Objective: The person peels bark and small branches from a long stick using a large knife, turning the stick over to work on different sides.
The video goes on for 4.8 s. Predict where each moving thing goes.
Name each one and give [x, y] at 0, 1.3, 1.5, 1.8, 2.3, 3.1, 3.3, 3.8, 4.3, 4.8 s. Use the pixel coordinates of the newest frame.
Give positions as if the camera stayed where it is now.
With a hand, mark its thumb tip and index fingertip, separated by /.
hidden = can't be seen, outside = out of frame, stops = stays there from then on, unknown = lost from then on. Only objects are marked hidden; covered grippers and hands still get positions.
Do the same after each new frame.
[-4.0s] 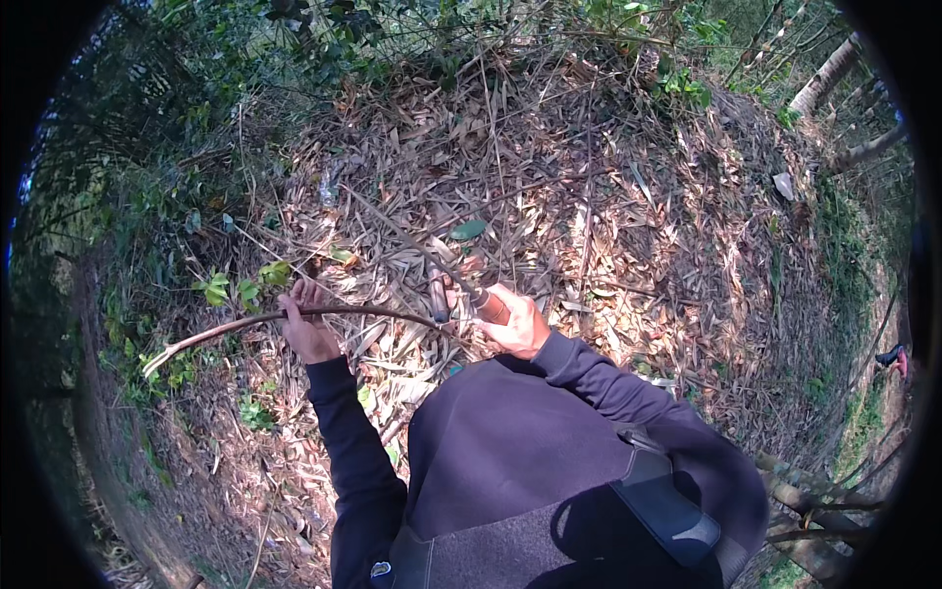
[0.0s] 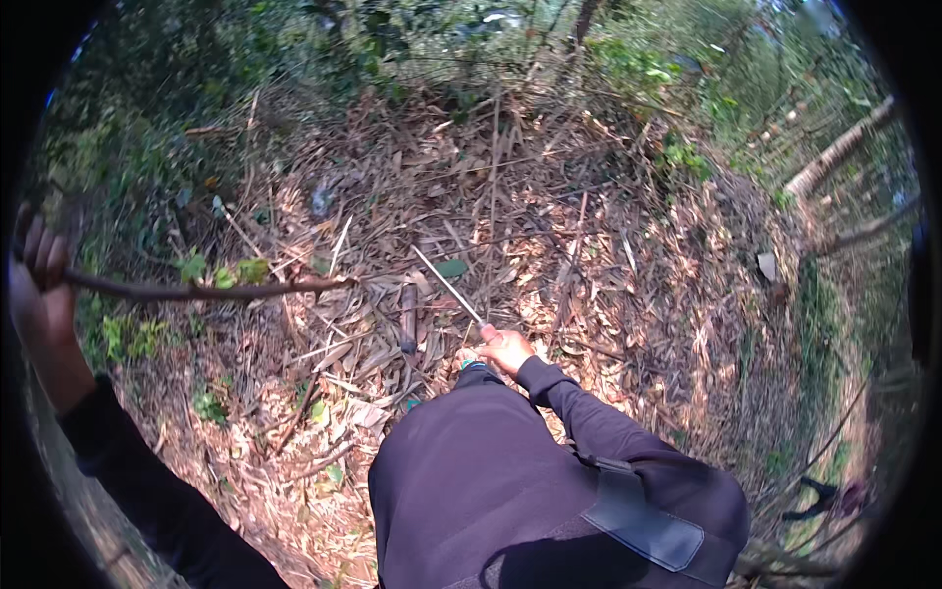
large knife with wooden handle: [459, 297] [499, 312] [519, 309] [538, 307] [610, 357] [620, 291] [608, 306] [587, 308] [549, 334] [520, 283]
long brown stick with pale cut end: hidden [510, 312] [530, 309] [544, 303] [573, 290] [588, 267] [561, 265] [554, 272] [450, 327] [326, 285]
right hand: [478, 350]/[485, 351] [493, 368]/[500, 359] [513, 357]/[518, 348] [531, 360]/[535, 352] [586, 400]/[590, 394] [561, 317]/[550, 316] [552, 324]/[532, 332] [534, 317]/[519, 323] [564, 325]/[546, 327] [514, 320]/[518, 325]

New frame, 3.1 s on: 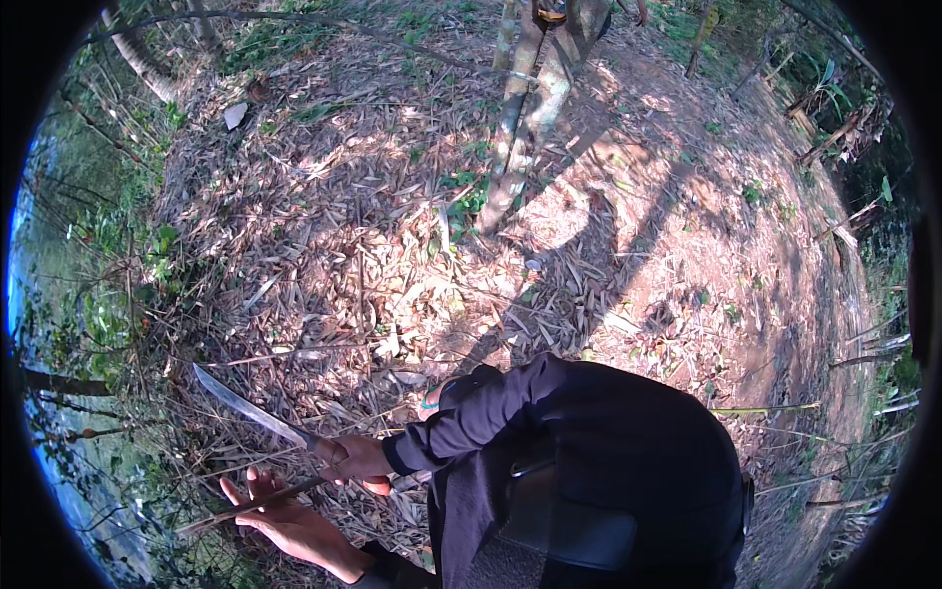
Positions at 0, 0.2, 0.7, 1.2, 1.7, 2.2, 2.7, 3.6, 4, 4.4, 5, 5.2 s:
large knife with wooden handle: [272, 423] [290, 434] [304, 455] [350, 441] [326, 475] [332, 580] [359, 532] [352, 567] [348, 585] [360, 468] [462, 348] [495, 335]
long brown stick with pale cut end: [272, 499] [286, 505] [296, 508] [393, 527] outside outside outside outside [554, 525] [623, 545] hidden hidden
left hand: [238, 526]/[229, 482] [306, 551]/[300, 523] [423, 549]/[435, 533] outside outside outside outside outside [624, 547]/[619, 543] [629, 538]/[632, 536] [549, 480]/[549, 482] [516, 461]/[516, 462]
right hand: [325, 480]/[332, 474] [335, 486]/[353, 489] [339, 505]/[352, 506] [334, 431]/[345, 447] [357, 470]/[359, 462] [348, 544]/[341, 544] [369, 495]/[367, 494] [410, 454]/[394, 449] [368, 538]/[384, 529] [365, 433]/[345, 430] [490, 336]/[500, 320] [520, 329]/[532, 311]

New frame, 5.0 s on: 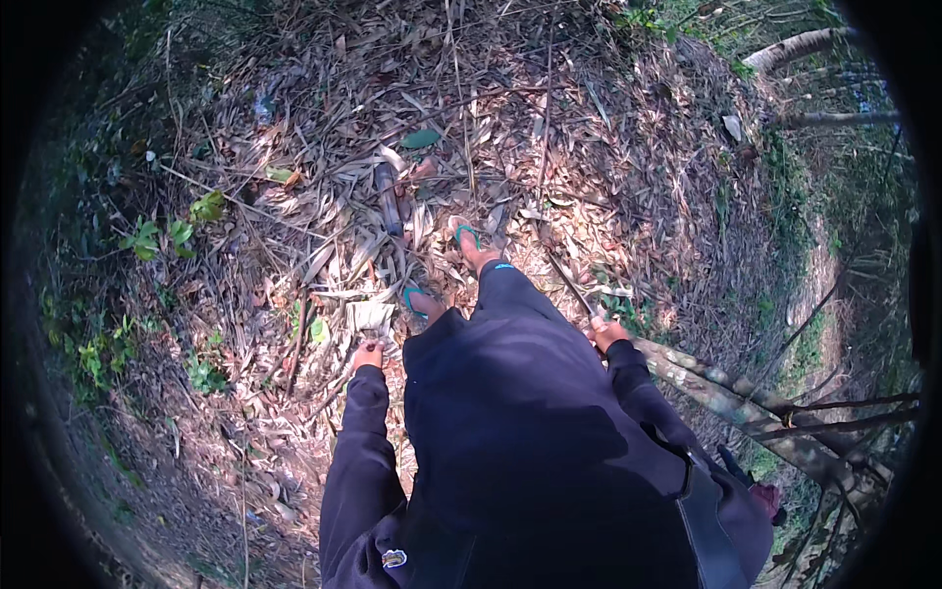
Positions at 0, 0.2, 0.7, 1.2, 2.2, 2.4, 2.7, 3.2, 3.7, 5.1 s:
large knife with wooden handle: [575, 292] [563, 321] [567, 322] [597, 195] [466, 37] [346, 49] [380, 157] [430, 134] [479, 162] hidden
curved reddish-brown branch with split end: [493, 94] [493, 94] [493, 94] [493, 94] outside [275, 24] outside [345, 257] [226, 344] [132, 369]
left hand: [380, 342]/[373, 341] [424, 312]/[416, 311] [743, 148]/[769, 88] [421, 150]/[415, 147] [295, 5]/outside outside outside [319, 471]/[310, 436] [137, 460]/[170, 442] [54, 447]/[84, 458]
right hand: [586, 321]/[592, 332] [568, 346]/[575, 360] [567, 341]/[576, 354] [596, 220]/[598, 224] [483, 97]/[479, 99] [386, 120]/[373, 113] [377, 89]/[356, 108] [447, 105]/[434, 121] [484, 192]/[491, 197] unknown

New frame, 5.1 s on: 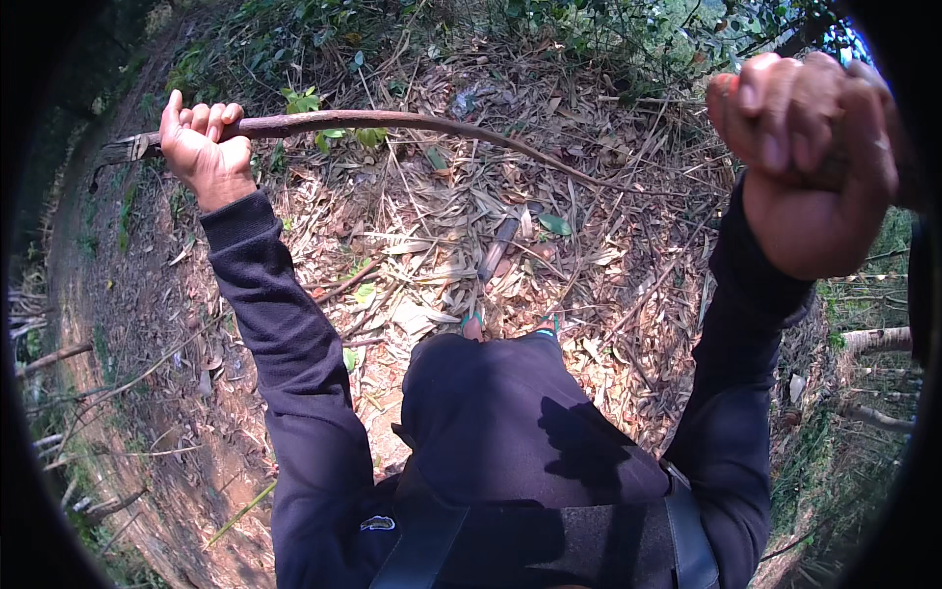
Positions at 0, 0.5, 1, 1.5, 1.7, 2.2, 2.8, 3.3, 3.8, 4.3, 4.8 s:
large knife with wooden handle: [824, 140] [573, 146] [459, 151] [547, 224] [599, 135] [611, 159] [506, 201] [481, 264] [501, 285] [517, 302] [524, 225]
curved reddish-brown branch with split end: [419, 124] [393, 164] [368, 175] [479, 137] [526, 67] [473, 68] [421, 208] [446, 185] [654, 147] [421, 352] [337, 310]
left hand: [167, 99]/[178, 135] [198, 94]/[198, 139] [88, 164]/[96, 204] [205, 60]/[216, 94] outside/[259, 12] outside/[259, 20] [156, 102]/[154, 144] [313, 18]/[290, 39] [551, 41]/[539, 62] [278, 366]/[286, 378] [225, 315]/[251, 330]
right hand: [763, 101]/[751, 138] [557, 213]/[559, 214] [482, 209]/[484, 214] [545, 264]/[556, 259] [601, 206]/[608, 203] [596, 230]/[600, 235] [528, 267]/[530, 271] [490, 317]/[493, 325] [446, 329]/[448, 339] [544, 349]/[545, 351] [549, 280]/[553, 277]

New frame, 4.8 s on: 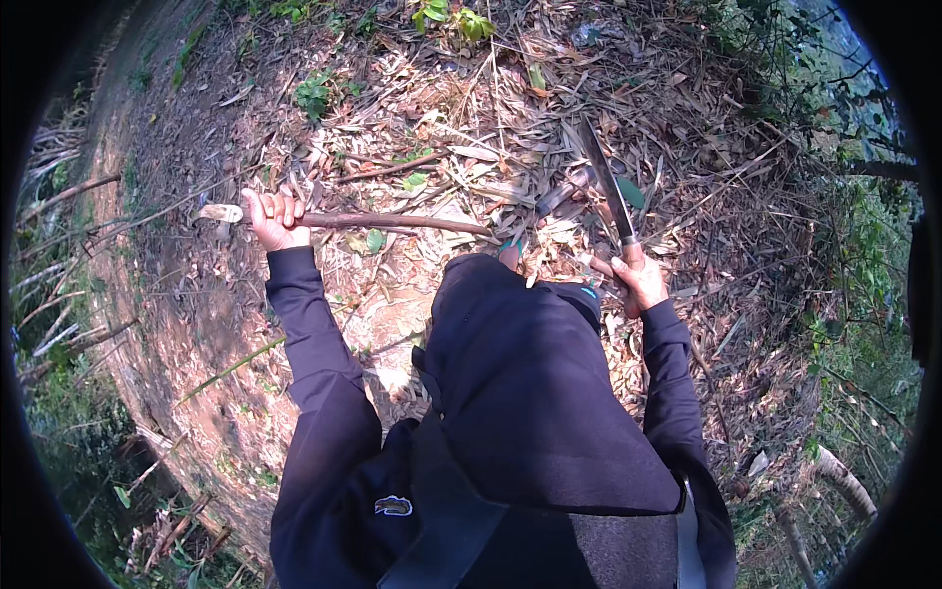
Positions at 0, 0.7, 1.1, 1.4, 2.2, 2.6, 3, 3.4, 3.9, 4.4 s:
large knife with wooden handle: [611, 191] [520, 14] [676, 193] [605, 214] [417, 317] [382, 393] [353, 455] [350, 496] [305, 519] [287, 527]
curved reddish-brown branch with split end: [375, 221] [536, 175] [462, 136] [410, 142] [471, 378] [414, 424] [381, 472] [377, 509] [320, 532] [296, 535]
left hand: [248, 195]/[273, 217] [512, 120]/[521, 116] [396, 52]/[402, 54] [371, 74]/[361, 88] [398, 397]/[416, 394] [368, 444]/[377, 437] [366, 489]/[368, 482] [383, 530]/[381, 524] [331, 549]/[325, 539] [300, 552]/[296, 545]
right hand: [613, 262]/[617, 259] [534, 104]/[548, 93] [652, 259]/[655, 251] [600, 280]/[605, 286] [505, 339]/[495, 321] [436, 400]/[434, 382] [379, 451]/[375, 438] [358, 492]/[360, 480] [302, 520]/[310, 509] [288, 522]/[286, 517]

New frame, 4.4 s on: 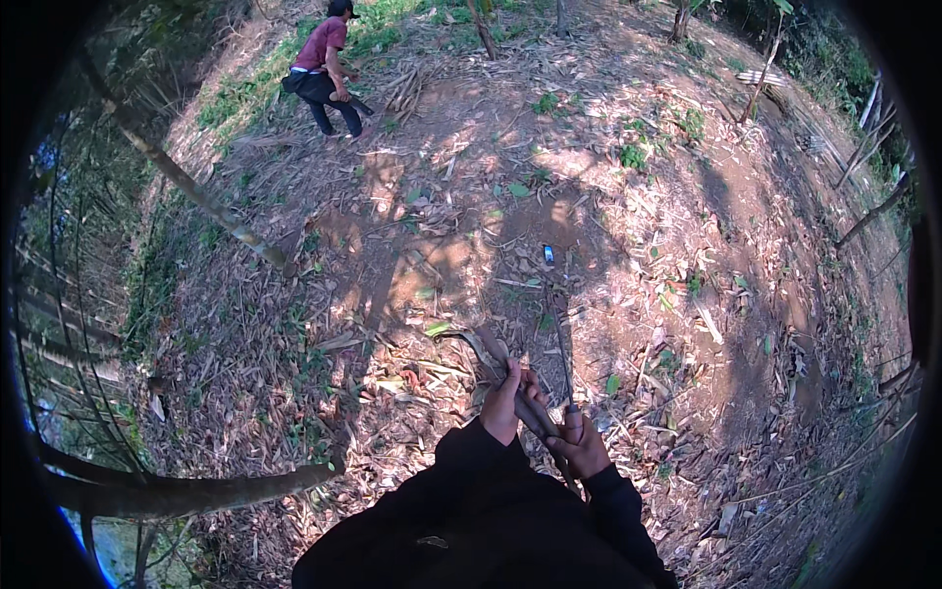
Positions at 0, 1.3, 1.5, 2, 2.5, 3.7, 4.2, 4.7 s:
large knife with wooden handle: [565, 368] [578, 117] [577, 123] [501, 98] [489, 145] [497, 137] [517, 122] outside
curved reddish-brown branch with split end: [530, 409] [449, 80] [476, 53] [502, 87] [467, 138] [483, 163] [443, 136] [410, 74]
left hand: [509, 361]/[525, 380] [368, 53]/[379, 64] [418, 13]/[421, 29] [496, 33]/[494, 52] [437, 103]/[454, 109] [440, 136]/[455, 140] [394, 118]/[404, 130] [366, 47]/[372, 62]
right hand: [552, 440]/[564, 424] [598, 160]/[603, 162] [595, 162]/[599, 164] [556, 133]/[538, 134] [534, 178]/[531, 180] [527, 181]/[532, 163] [549, 164]/[552, 154] [587, 22]/[593, 33]

